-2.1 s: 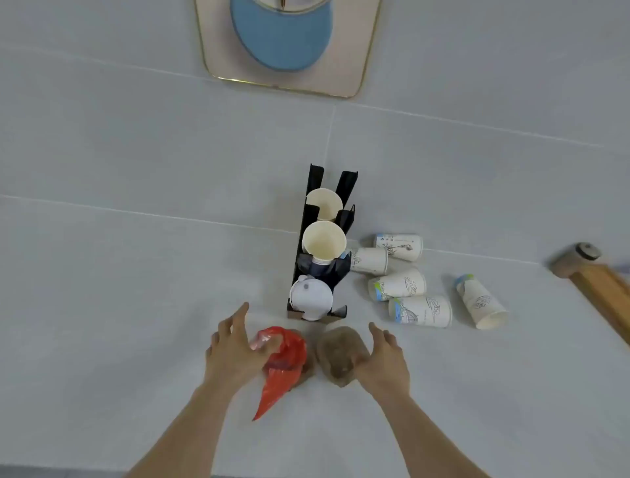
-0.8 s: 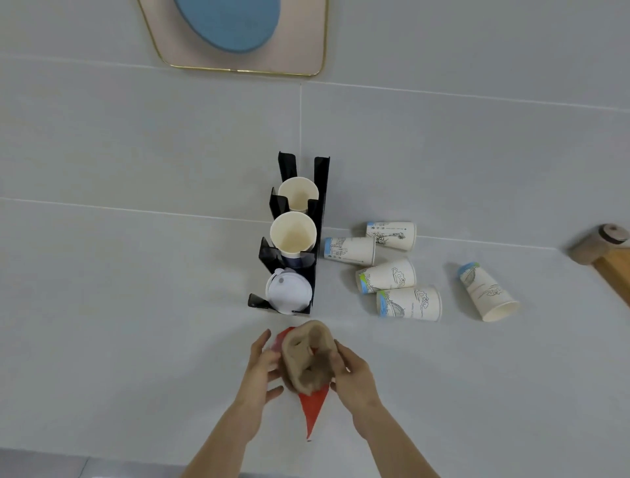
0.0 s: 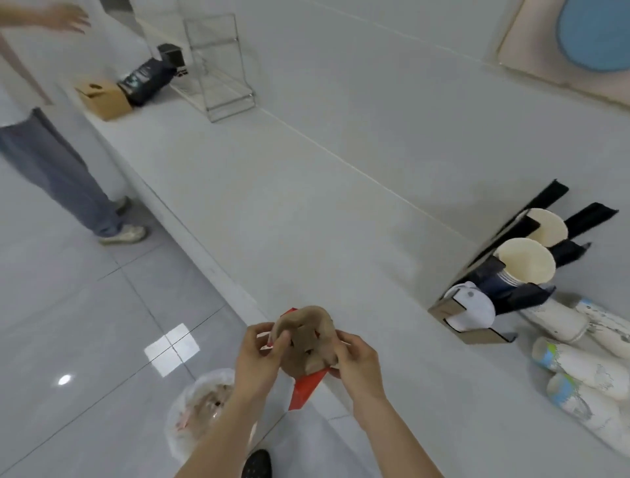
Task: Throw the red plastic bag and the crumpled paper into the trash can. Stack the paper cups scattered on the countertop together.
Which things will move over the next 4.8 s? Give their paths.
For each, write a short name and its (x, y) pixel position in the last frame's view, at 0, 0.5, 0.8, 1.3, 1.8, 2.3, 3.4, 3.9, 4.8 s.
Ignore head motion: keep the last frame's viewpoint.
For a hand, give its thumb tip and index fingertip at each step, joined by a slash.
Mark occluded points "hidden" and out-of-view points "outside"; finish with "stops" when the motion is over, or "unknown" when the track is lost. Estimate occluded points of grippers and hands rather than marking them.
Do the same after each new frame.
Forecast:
red plastic bag: (305, 386) (142, 422) (109, 399) (109, 399) hidden hidden hidden hidden hidden
crumpled brown paper: (305, 340) (180, 388) (156, 388) (156, 388) hidden hidden hidden hidden hidden
white paper cup with blue base: (591, 409) (591, 409) (591, 409) (591, 409) (591, 409) (591, 409) (602, 446) (609, 422) (587, 402)
white paper cup with blue-green base: outside outside outside outside outside outside outside outside (576, 396)
left hand: (289, 333)/(278, 329) (170, 390)/(165, 378) (150, 398)/(123, 398) (176, 320)/(159, 290) (307, 299)/(300, 252) (477, 409)/(474, 343) (601, 461)/outside outside/(628, 398) (608, 446)/(614, 376)
right hand: (331, 337)/(327, 335) (209, 372)/(215, 378) (188, 384)/(218, 366) (198, 328)/(231, 290) (329, 311)/(370, 283) (506, 416)/(557, 406) outside outside (614, 389)/(603, 391)

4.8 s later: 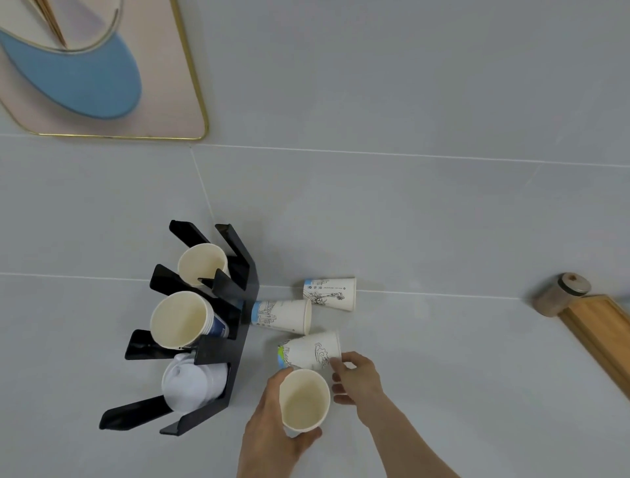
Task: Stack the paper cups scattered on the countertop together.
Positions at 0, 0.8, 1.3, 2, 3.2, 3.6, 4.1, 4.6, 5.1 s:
white paper cup with blue base: (303, 404) (308, 385) (280, 386) (285, 376) (300, 366) (300, 354) (303, 353) (307, 364) (308, 372)
white paper cup with green-blue base: (311, 351) (308, 379) (282, 383) hidden hidden hidden hidden hidden hidden
white printed paper cup: (282, 315) (282, 315) (272, 338) (315, 320) (302, 364) (302, 356) (303, 353) hidden hidden
white paper cup with black drawing: (330, 293) (330, 293) (330, 293) (330, 293) (330, 293) (330, 293) (342, 295) (308, 355) (309, 351)
left hand: (323, 441)/(297, 373) (333, 424)/(288, 344) (306, 419)/(274, 355) (313, 397)/(276, 339) (324, 397)/(289, 336) (324, 386)/(291, 331) (325, 383)/(291, 327) (327, 393)/(284, 333) (283, 351)/(285, 345)
right hand: (333, 360)/(332, 363) (301, 405)/(322, 348) (296, 346)/(300, 350) (340, 318)/(331, 317) (339, 339)/(340, 326) (344, 307)/(354, 302) (374, 286)/(362, 306) (330, 348)/(337, 324) (333, 352)/(328, 334)

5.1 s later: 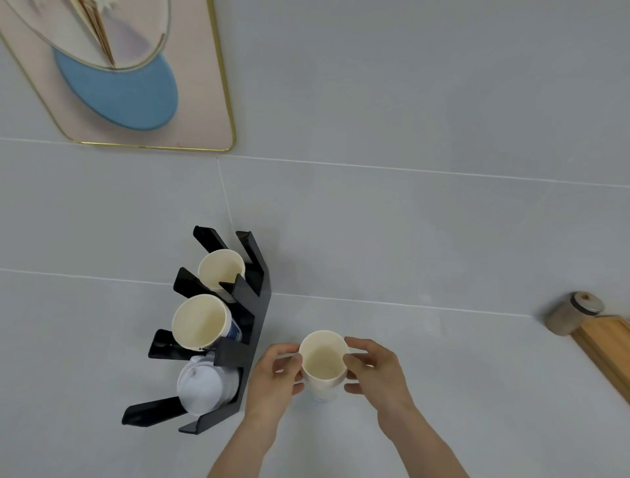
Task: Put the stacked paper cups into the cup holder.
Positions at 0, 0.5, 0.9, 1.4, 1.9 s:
white paper cup with blue base: (323, 379) (267, 246) (195, 235) (209, 266) (214, 269)
white paper cup with black drawing: (323, 359) (272, 210) (203, 199) (213, 255) (218, 263)
left hand: (297, 358)/(300, 352) (230, 196)/(236, 199) (158, 184)/(164, 186) (186, 247)/(189, 243) (193, 254)/(190, 252)
right hand: (347, 360)/(342, 342) (303, 199)/(293, 189) (223, 189)/(220, 182) (237, 250)/(235, 246) (238, 265)/(236, 256)

